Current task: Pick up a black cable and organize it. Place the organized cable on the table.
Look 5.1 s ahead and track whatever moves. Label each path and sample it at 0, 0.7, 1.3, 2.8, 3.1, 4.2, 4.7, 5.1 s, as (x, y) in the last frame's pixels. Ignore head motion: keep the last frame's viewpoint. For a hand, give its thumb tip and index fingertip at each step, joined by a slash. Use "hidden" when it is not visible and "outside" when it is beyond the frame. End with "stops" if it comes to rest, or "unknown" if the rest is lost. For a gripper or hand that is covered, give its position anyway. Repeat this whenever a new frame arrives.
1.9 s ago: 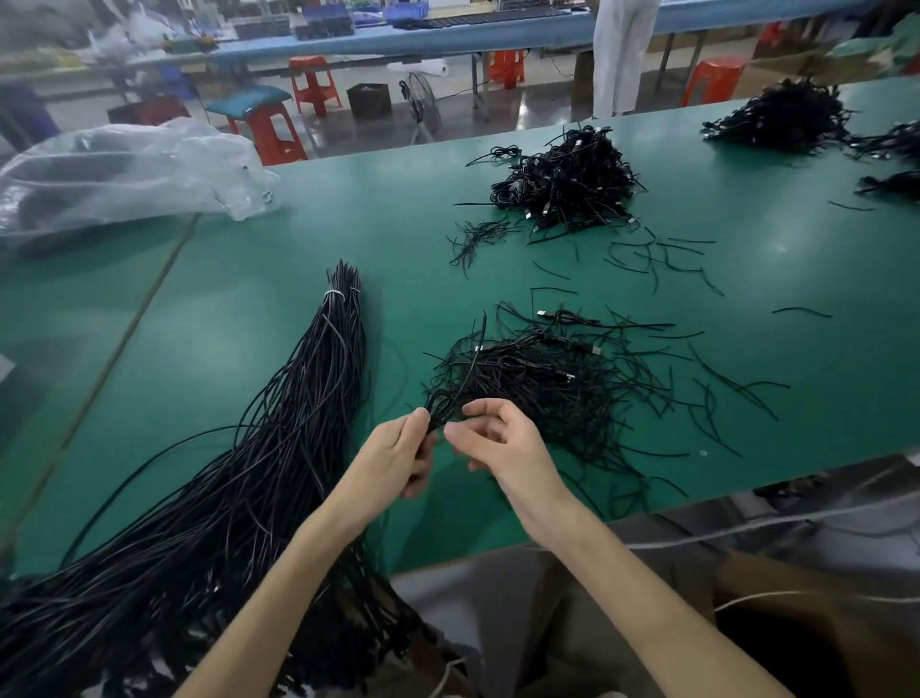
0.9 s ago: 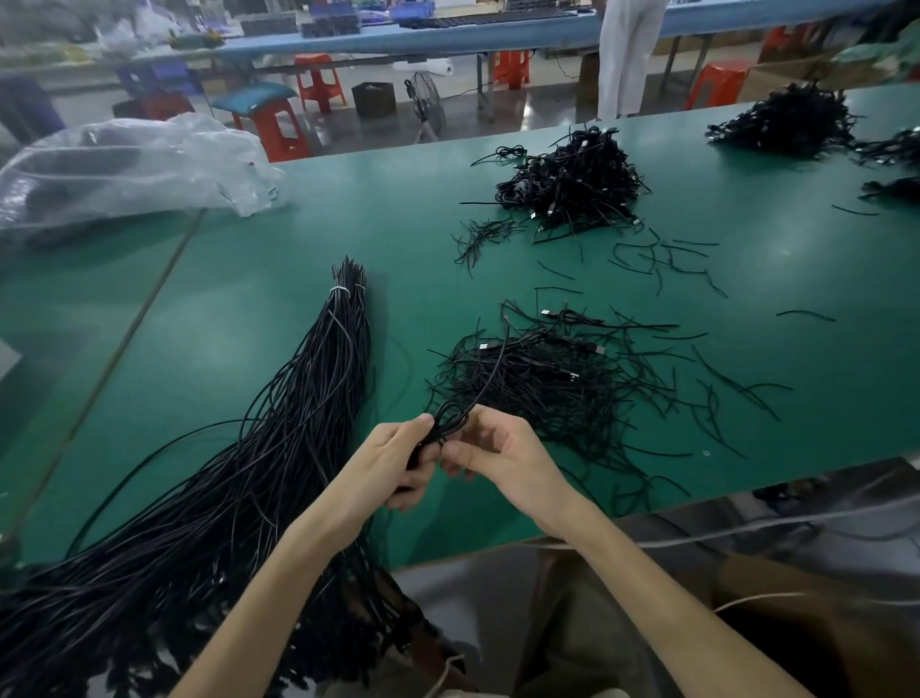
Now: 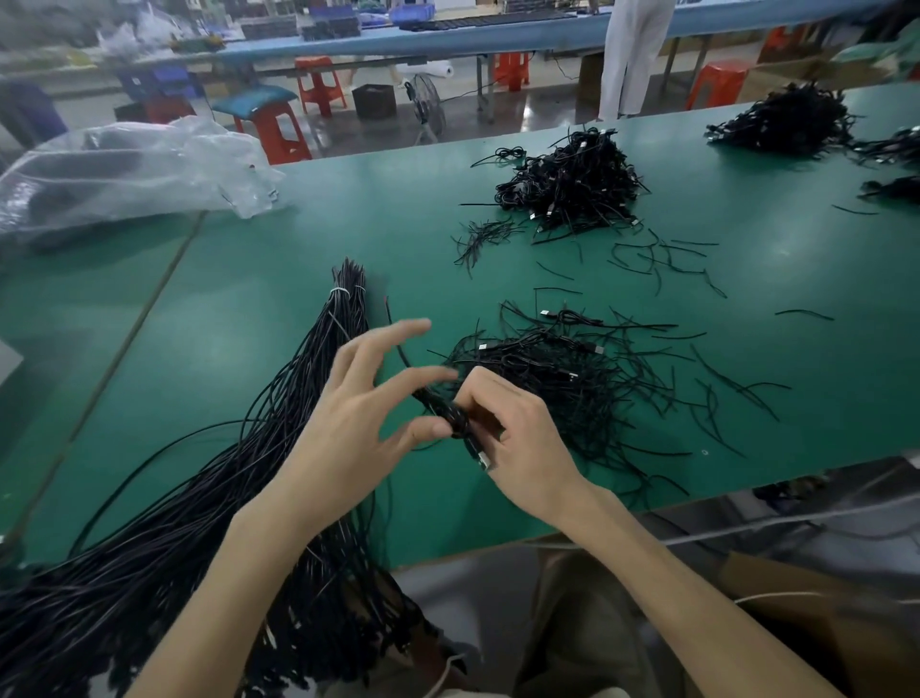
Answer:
black USB cable: (448, 413) (443, 402) (406, 453) hidden hidden hidden hidden hidden
black USB cable: hidden hidden hidden (401, 360) (411, 350) (314, 483) (342, 448) (375, 439)
left hand: (452, 420)/(446, 375) (443, 415)/(463, 357) (422, 394)/(372, 454) (339, 423)/(321, 460) (282, 379)/(290, 393) (283, 411)/(281, 424) (276, 362)/(282, 381) (311, 355)/(314, 386)
right hand: (455, 412)/(470, 424) (454, 400)/(464, 417) (441, 430)/(440, 445) (516, 335)/(496, 353) (548, 340)/(531, 363) (516, 474)/(512, 446) (388, 637)/(355, 476) (377, 460)/(378, 500)

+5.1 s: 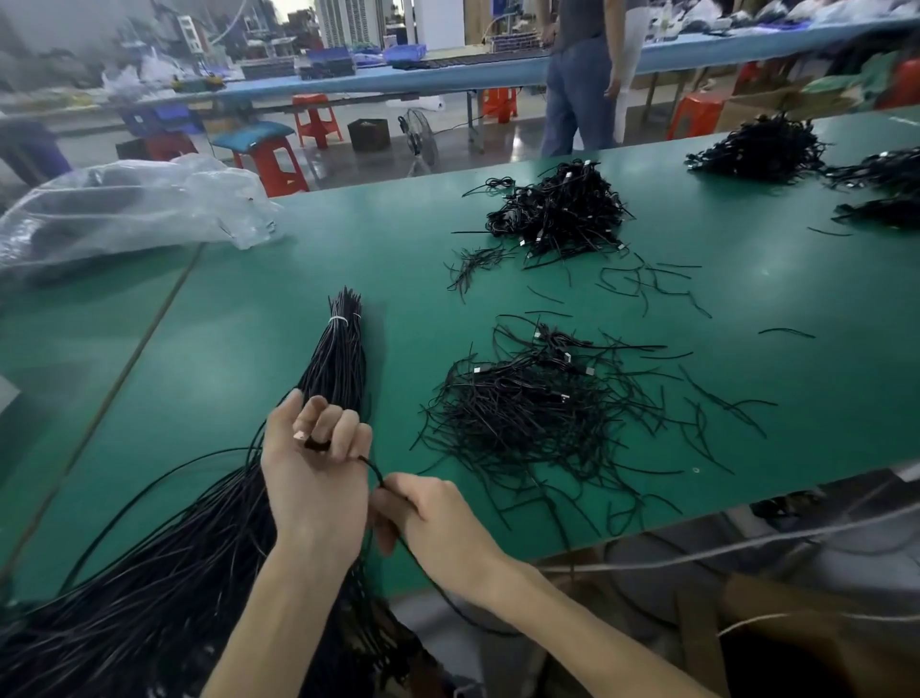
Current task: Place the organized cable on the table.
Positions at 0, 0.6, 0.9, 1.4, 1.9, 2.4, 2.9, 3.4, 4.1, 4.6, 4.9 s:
black USB cable: (374, 469) (387, 471) (385, 471) (399, 476) (370, 496) (398, 473) (368, 490) (388, 492) (397, 505) (408, 480) (409, 472)
left hand: (312, 388)/(314, 418) (387, 407)/(429, 424) (374, 404)/(431, 414) (425, 505)/(455, 506) (318, 391)/(347, 424) (418, 477)/(447, 493) (378, 442)/(395, 492) (386, 454)/(432, 443) (407, 456)/(417, 519) (432, 481)/(451, 496) (428, 491)/(444, 497)
right hand: (376, 490)/(378, 531) (392, 476)/(398, 523) (399, 485)/(409, 529) (412, 429)/(446, 486) (404, 489)/(461, 533) (420, 435)/(440, 502) (428, 472)/(474, 520) (404, 467)/(426, 532) (398, 543)/(383, 484) (404, 517)/(405, 473) (402, 510)/(408, 461)

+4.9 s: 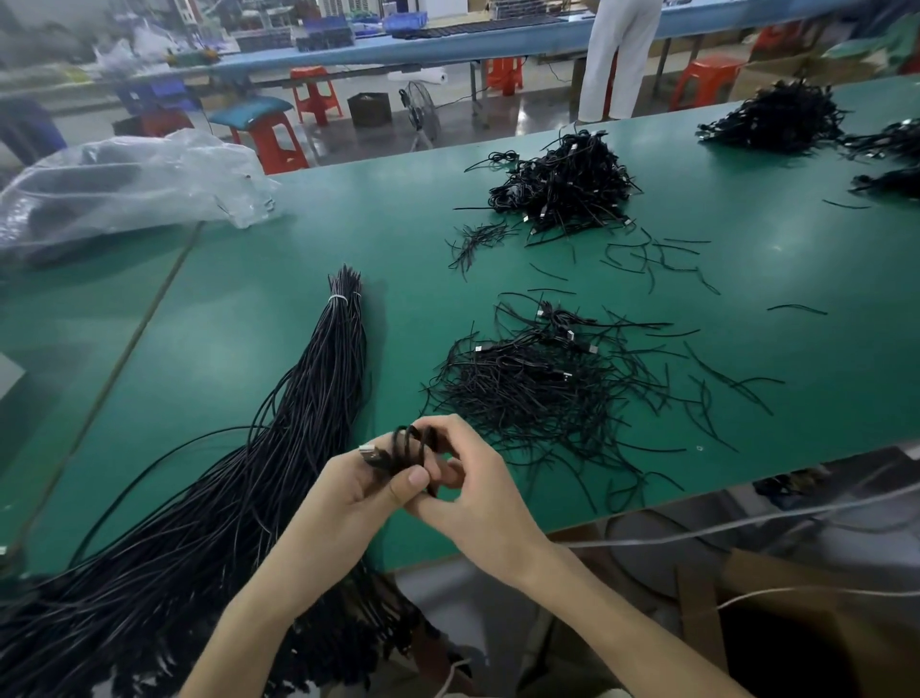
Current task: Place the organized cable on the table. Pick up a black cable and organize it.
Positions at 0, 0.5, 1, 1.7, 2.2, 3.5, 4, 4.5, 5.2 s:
black USB cable: (408, 448) (415, 467) (429, 481) (411, 480) (409, 505) (379, 441) (391, 434) (401, 433) (424, 424)
black twist tie: hidden hidden hidden hidden hidden hidden (495, 366) (496, 377) (437, 420)
left hand: (427, 466)/(444, 472) (421, 492)/(416, 485) (428, 499)/(426, 492) (431, 500)/(432, 476) (432, 511)/(427, 503) (375, 444)/(386, 473) (387, 434)/(400, 463) (395, 435)/(409, 463) (410, 419)/(432, 454)
right hand: (401, 486)/(407, 437) (410, 492)/(419, 460) (415, 525)/(426, 489) (447, 498)/(437, 501) (467, 516)/(447, 512) (536, 388)/(537, 386) (497, 376)/(494, 366) (502, 371)/(500, 368) (445, 423)/(443, 426)

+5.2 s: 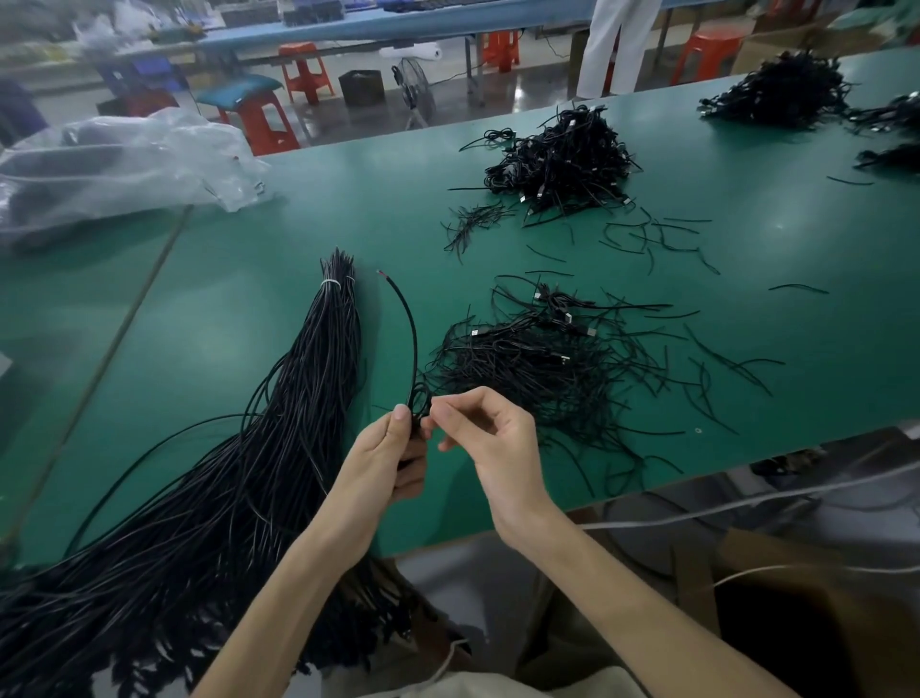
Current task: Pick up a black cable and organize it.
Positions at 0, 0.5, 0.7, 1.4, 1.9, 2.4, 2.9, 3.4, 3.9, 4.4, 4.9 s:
black USB cable: (417, 409) (421, 424) (435, 431) (436, 445) (435, 445) (424, 435) (406, 444) (422, 444) (414, 444) (399, 423) (405, 436)
left hand: (403, 403)/(426, 438) (416, 422)/(425, 455) (428, 432)/(425, 469) (426, 455)/(424, 480) (425, 442)/(431, 480) (415, 430)/(411, 475) (404, 410)/(416, 478) (405, 460)/(400, 395) (405, 464)/(387, 368) (407, 428)/(399, 446) (404, 408)/(418, 459)
right hand: (438, 407)/(436, 410) (446, 403)/(443, 383) (420, 452)/(401, 407) (418, 488)/(398, 431) (421, 478)/(418, 441) (432, 455)/(439, 458) (429, 435)/(436, 447) (440, 425)/(451, 435) (429, 433)/(438, 440) (423, 438)/(435, 448) (429, 415)/(439, 436)

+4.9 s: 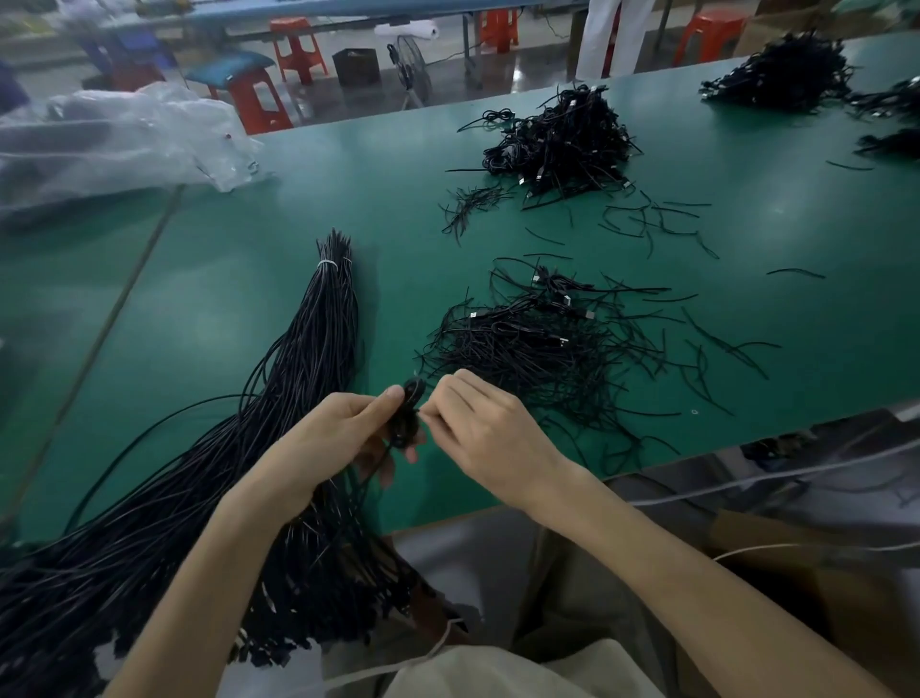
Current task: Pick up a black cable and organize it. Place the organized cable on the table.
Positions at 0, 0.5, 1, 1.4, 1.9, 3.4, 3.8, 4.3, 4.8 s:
black USB cable: (405, 417) (411, 425) (432, 401) (523, 260) hidden hidden hidden hidden hidden
black USB cable: hidden hidden hidden hidden (390, 388) (366, 422) (286, 500) (321, 485) (327, 473)
left hand: (405, 389)/(419, 440) (403, 392)/(402, 427) (381, 392)/(387, 430) (387, 455)/(364, 461) (397, 409)/(393, 426) (255, 357)/(256, 360) (251, 366)/(256, 368) (331, 395)/(328, 419) (294, 351)/(292, 353)
right hand: (430, 396)/(439, 417) (433, 405)/(443, 419) (446, 390)/(456, 399) (535, 260)/(532, 268) (444, 361)/(412, 304) (455, 442)/(442, 437) (355, 501)/(342, 493) (356, 510)/(356, 521) (417, 540)/(409, 562)

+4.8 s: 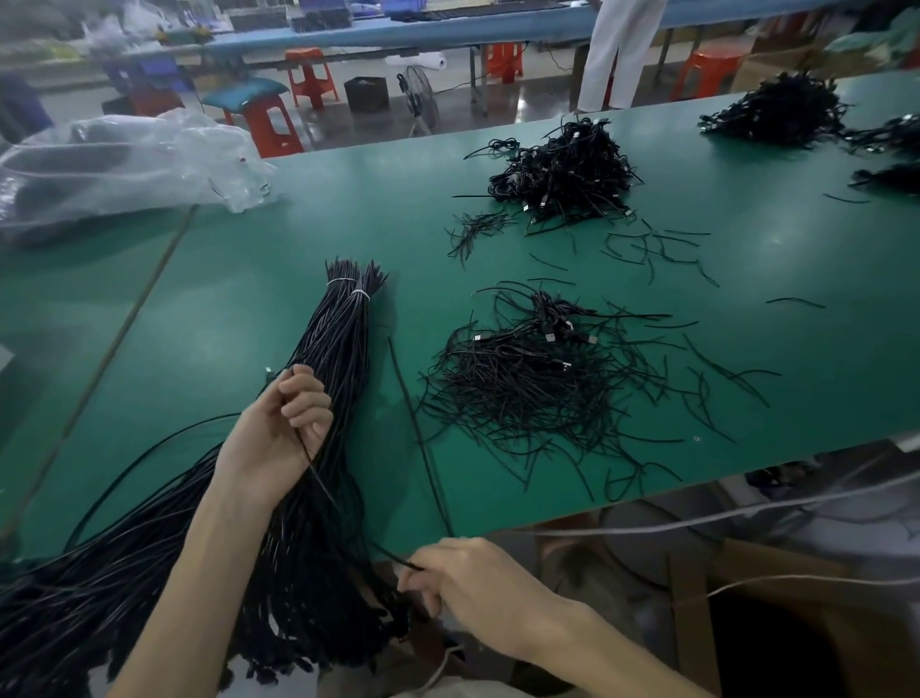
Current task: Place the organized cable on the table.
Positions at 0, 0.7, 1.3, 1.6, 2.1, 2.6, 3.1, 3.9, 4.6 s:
black USB cable: (331, 496) (361, 537) (386, 476) (392, 451) (354, 443) (384, 452) (361, 450) (371, 430) (390, 433)
left hand: (301, 373)/(300, 375) (300, 345)/(337, 376) (423, 515)/(428, 531) (413, 449)/(448, 459) (326, 386)/(389, 377) (404, 457)/(425, 468) (371, 402)/(368, 464) (358, 394)/(400, 373) (370, 387)/(387, 421)
right hand: (419, 567)/(410, 589) (391, 580)/(394, 562) (408, 437)/(426, 487) (403, 422)/(416, 470) (378, 472)/(391, 512) (384, 400)/(434, 445) (407, 411)/(462, 445) (393, 406)/(409, 459) (390, 448)/(394, 428)

